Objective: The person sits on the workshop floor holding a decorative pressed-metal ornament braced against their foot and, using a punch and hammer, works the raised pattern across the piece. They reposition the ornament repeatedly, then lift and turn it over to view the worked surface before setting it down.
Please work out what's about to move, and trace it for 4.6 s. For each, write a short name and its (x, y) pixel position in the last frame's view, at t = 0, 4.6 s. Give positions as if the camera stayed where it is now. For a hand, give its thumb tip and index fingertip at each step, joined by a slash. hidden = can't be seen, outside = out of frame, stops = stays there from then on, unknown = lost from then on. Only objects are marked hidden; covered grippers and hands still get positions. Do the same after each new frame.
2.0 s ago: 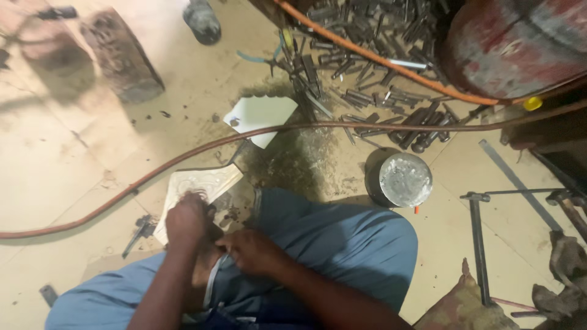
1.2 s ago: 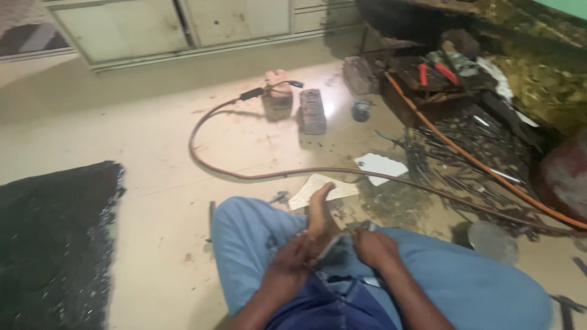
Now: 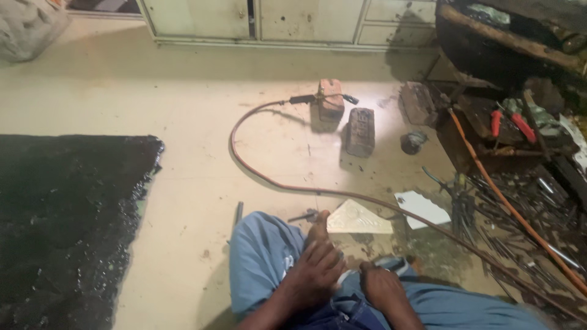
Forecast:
right hand: (365, 274)/(366, 273) (539, 200)/(548, 192)

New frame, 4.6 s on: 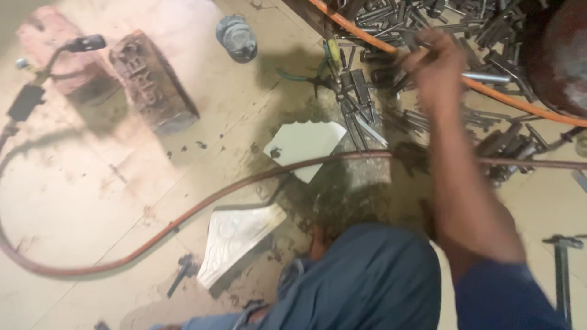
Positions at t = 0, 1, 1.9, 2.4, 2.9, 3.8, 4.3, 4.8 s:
steel chasing punch: hidden hidden hidden hidden hidden outside outside (190, 315)
right hand: (411, 61)/(418, 42) outside (340, 238)/(335, 226) (368, 209)/(360, 192) (362, 185)/(355, 173) outside (530, 274)/(539, 273) (515, 248)/(523, 234)

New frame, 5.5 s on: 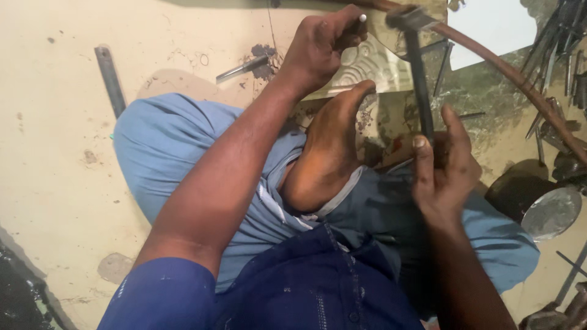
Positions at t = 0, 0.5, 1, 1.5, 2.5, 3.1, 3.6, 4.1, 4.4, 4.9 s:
triangular embossed metal ornament: (362, 66) (362, 66) (362, 66) (362, 66) (362, 66) (362, 66) (362, 66) (349, 67) stops
small hammer with dark handle: (418, 78) (466, 72) (484, 67) (424, 79) (438, 75) (449, 81) (431, 74) (439, 73) (467, 71) (470, 71)
steel chasing punch: (359, 24) hidden hidden hidden hidden hidden hidden (314, 30) (321, 33) (324, 32)
right hand: (427, 137)/(452, 110) (473, 113)/(459, 100) (453, 109)/(451, 101) (427, 124)/(444, 99) (434, 119)/(447, 98) (424, 122)/(444, 99) (423, 117)/(435, 100) (426, 118)/(437, 100) (442, 113)/(454, 100) (448, 116)/(466, 102)

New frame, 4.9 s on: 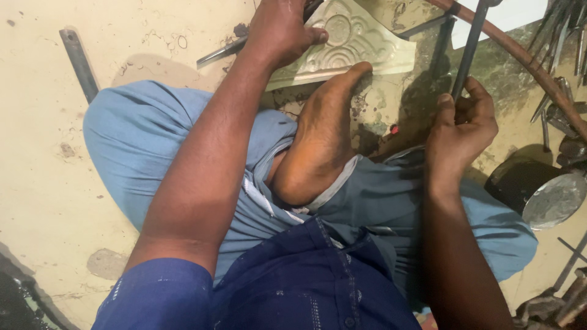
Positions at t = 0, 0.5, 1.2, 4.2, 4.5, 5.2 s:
small hammer with dark handle: (471, 48) (463, 47) (462, 45) (454, 56) (453, 47) (449, 14)
steel chasing punch: (313, 8) (307, 1) (311, 5) hidden hidden outside
right hand: (446, 97)/(465, 81) (442, 96)/(461, 79) (441, 96)/(460, 78) (452, 96)/(467, 72) (445, 97)/(463, 70) (340, 24)/outside

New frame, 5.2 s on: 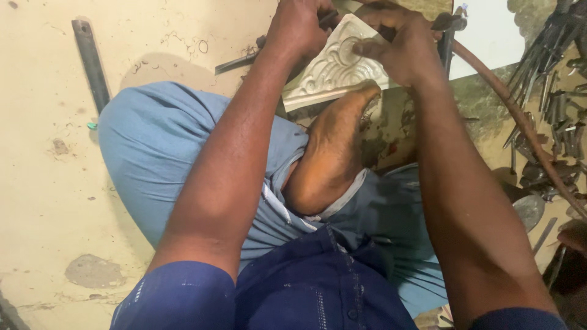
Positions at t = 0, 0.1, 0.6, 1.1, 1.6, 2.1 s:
left hand: (333, 30)/(334, 18) (331, 30)/(334, 18) (330, 31)/(333, 21) (341, 19)/(332, 16) (333, 21)/(326, 18) outside
right hand: (355, 51)/(356, 25) (356, 44)/(359, 25) (361, 42)/(367, 30) (345, 26)/(349, 19) (343, 31)/(349, 23) (452, 74)/(467, 53)

